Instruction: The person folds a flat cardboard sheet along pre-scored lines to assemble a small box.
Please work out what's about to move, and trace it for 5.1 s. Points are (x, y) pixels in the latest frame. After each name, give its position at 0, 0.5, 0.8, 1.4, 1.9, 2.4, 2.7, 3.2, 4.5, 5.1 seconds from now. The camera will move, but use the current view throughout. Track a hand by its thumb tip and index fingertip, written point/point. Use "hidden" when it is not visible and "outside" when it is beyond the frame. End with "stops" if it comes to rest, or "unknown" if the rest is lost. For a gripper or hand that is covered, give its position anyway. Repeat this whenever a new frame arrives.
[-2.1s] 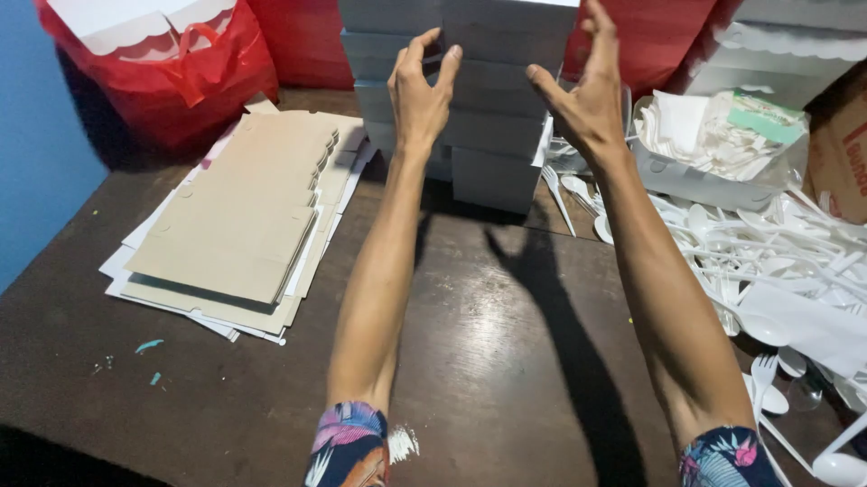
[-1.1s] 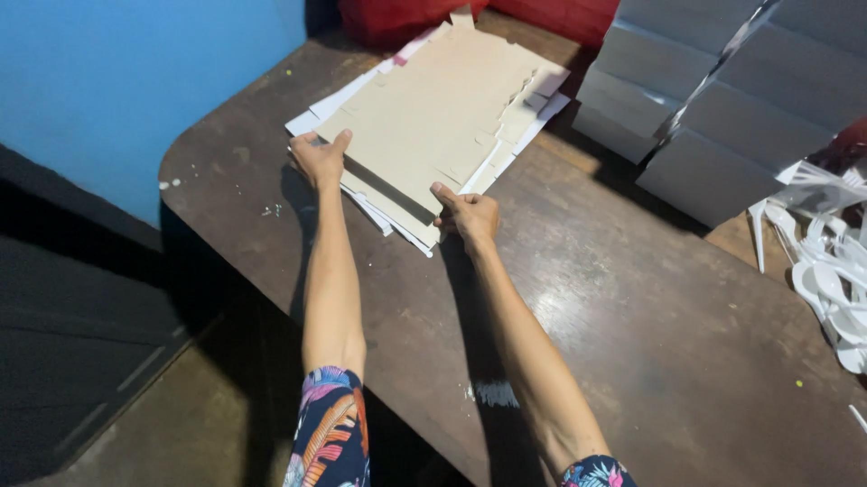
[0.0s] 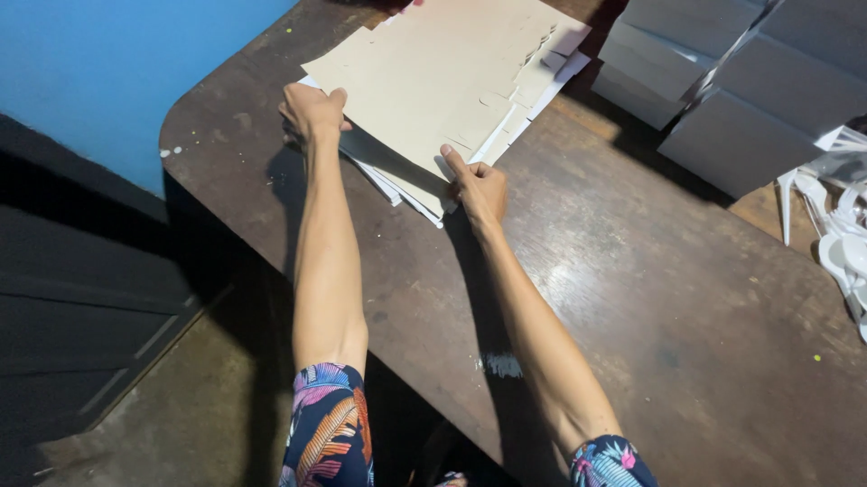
beige and white die-cut cardboard box sheet: (431, 74) (436, 79) (487, 138) (742, 426) (845, 476) (806, 444) (833, 464) (827, 462) (821, 452) (807, 444)
left hand: (336, 96)/(333, 112) (337, 100)/(310, 100) (339, 183)/(347, 175) (565, 443)/(576, 391) (641, 453)/(633, 418) outside/(659, 480) outside/(654, 478) outside/(731, 442) outside/(672, 474) outside/(661, 458)
right hand: (444, 148)/(460, 188) (463, 141)/(459, 169) (511, 198)/(513, 207) outside/(759, 477) outside outside outside outside outside outside

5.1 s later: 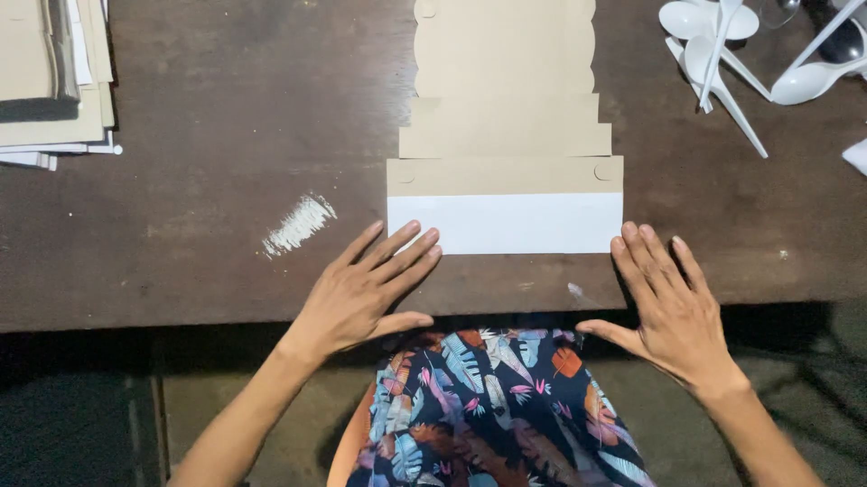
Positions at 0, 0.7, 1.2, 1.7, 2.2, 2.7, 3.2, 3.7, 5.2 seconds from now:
beige and white die-cut cardboard box sheet: (504, 146) (497, 138) (500, 154) (499, 183) (494, 139) (492, 138) (493, 132) (489, 140) (510, 134)
left hand: (434, 323)/(442, 246) (426, 312)/(433, 248) (420, 266)/(404, 217) (385, 233)/(363, 182) (407, 120)/(389, 60) (472, 207)/(471, 140) (507, 236)/(534, 179) (402, 256)/(424, 223) (468, 210)/(466, 65)
right hand: (580, 328)/(615, 239) (547, 325)/(557, 240) (586, 264)/(598, 209) (688, 245)/(717, 205) (586, 114)/(621, 65) (487, 267)/(475, 206) (572, 272)/(571, 211) (572, 268)/(567, 211) (592, 254)/(600, 206)

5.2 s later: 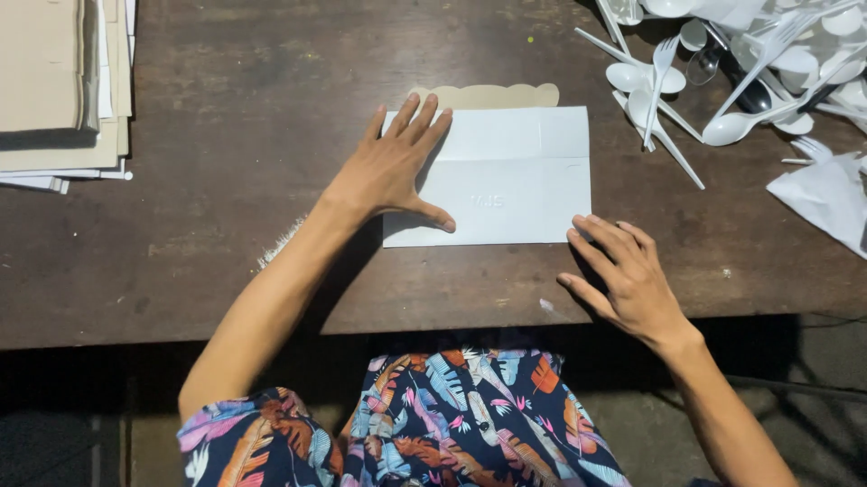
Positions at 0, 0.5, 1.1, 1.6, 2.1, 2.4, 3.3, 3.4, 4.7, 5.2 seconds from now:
beige and white die-cut cardboard box sheet: (488, 169) (486, 161) (472, 188) (473, 195) (474, 199) (473, 226) (464, 223) (462, 223) (479, 220) (480, 222)
left hand: (451, 237)/(449, 110) (436, 131)/(437, 96) (442, 352)/(455, 288) (448, 349)/(466, 256) (461, 305)/(452, 240) (421, 416)/(420, 310) (448, 216)/(436, 160) (411, 221)/(391, 159) (527, 212)/(529, 154) (464, 314)/(472, 198)
right hand: (565, 278)/(569, 234) (557, 228)/(585, 182) (542, 133)/(558, 87) (491, 48)/(497, 37) (561, 142)/(553, 127) (510, 308)/(506, 289) (466, 222)/(474, 163) (472, 225)/(491, 158) (527, 203)/(537, 152) (526, 204)/(538, 155)

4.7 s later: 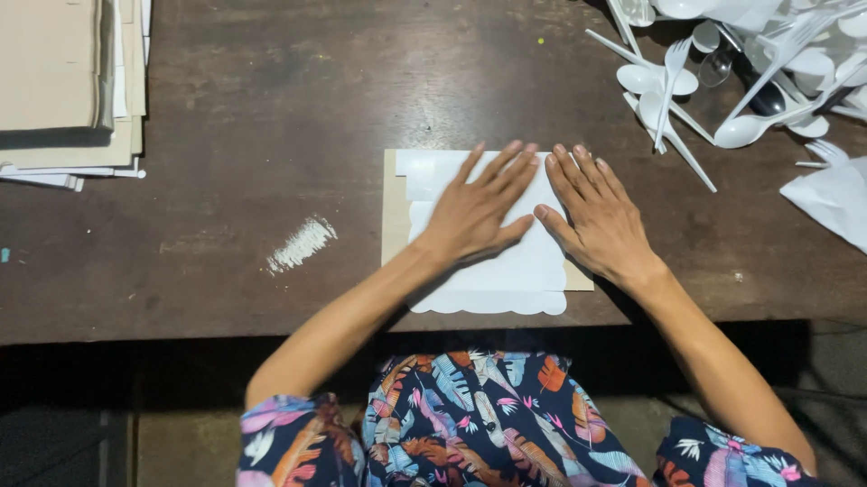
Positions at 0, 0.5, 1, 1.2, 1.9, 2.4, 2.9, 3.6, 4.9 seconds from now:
beige and white die-cut cardboard box sheet: (488, 227) (489, 230) (490, 228) (488, 218) (490, 193) (487, 192) (501, 197) (499, 200) (489, 202)
left hand: (536, 220)/(539, 162) (472, 322)/(481, 206) (491, 318)/(502, 229) (487, 288)/(500, 239) (498, 213)/(519, 198) (483, 212)/(509, 176) (498, 168)/(496, 125) (493, 165)/(472, 108) (444, 167)/(435, 112)
right hand: (536, 211)/(547, 160) (535, 212)/(547, 163) (541, 210)/(546, 163) (560, 198)/(544, 162) (605, 118)/(571, 113) (580, 93)/(577, 85) (553, 113)/(536, 105) (494, 155)/(517, 108) (432, 165)/(438, 120)

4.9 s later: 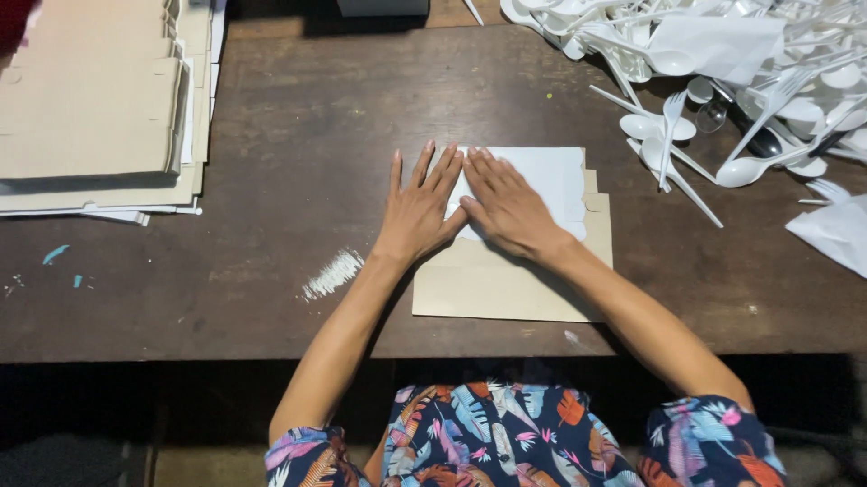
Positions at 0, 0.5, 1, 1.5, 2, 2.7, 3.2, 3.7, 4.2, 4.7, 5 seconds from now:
beige and white die-cut cardboard box sheet: (512, 235) (513, 236) (507, 244) (511, 250) (510, 242) (510, 242) (513, 241) (512, 240) (500, 232) stops
left hand: (470, 204)/(462, 155) (487, 245)/(476, 167) (482, 221)/(476, 185) (484, 135)/(466, 116) (499, 158)/(498, 127) (486, 169)/(475, 126) (526, 168)/(482, 121) (490, 155)/(477, 116) (468, 167)/(428, 117) (474, 147)/(438, 102) (444, 128)/(443, 85)
right hand: (459, 201)/(464, 162) (557, 231)/(573, 160) (565, 222)/(566, 202) (544, 137)/(570, 125) (545, 132)/(561, 122) (483, 159)/(492, 128) (527, 157)/(548, 123) (536, 158)/(553, 119) (522, 98)/(544, 90) (476, 122)/(487, 100) (477, 122)/(488, 100)

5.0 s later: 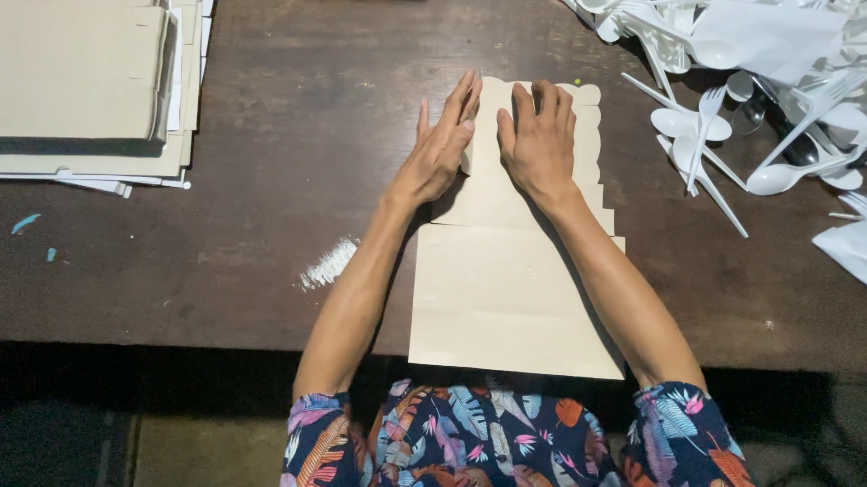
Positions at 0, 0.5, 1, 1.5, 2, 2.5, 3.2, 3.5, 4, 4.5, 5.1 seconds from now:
beige and white die-cut cardboard box sheet: (522, 231) (522, 232) (523, 233) (522, 233) (522, 240) (526, 233) (525, 238) (520, 238) (507, 242) (512, 243) (552, 246)
left hand: (473, 123)/(473, 72) (484, 122)/(490, 72) (480, 93)/(464, 47) (486, 144)/(439, 74) (496, 78)/(429, 33) (489, 171)/(425, 86) (492, 153)/(415, 70) (478, 189)/(432, 132) (435, 352)/(385, 292) (437, 368)/(393, 294) (488, 391)/(483, 314)
right hand: (502, 113)/(517, 90) (506, 112)/(515, 89) (499, 120)/(496, 95) (497, 121)/(496, 97) (503, 125)/(504, 99) (505, 119)/(502, 93) (502, 125)/(501, 98) (496, 124)/(495, 97) (474, 185)/(437, 161) (469, 220)/(432, 208) (533, 234)/(517, 220)

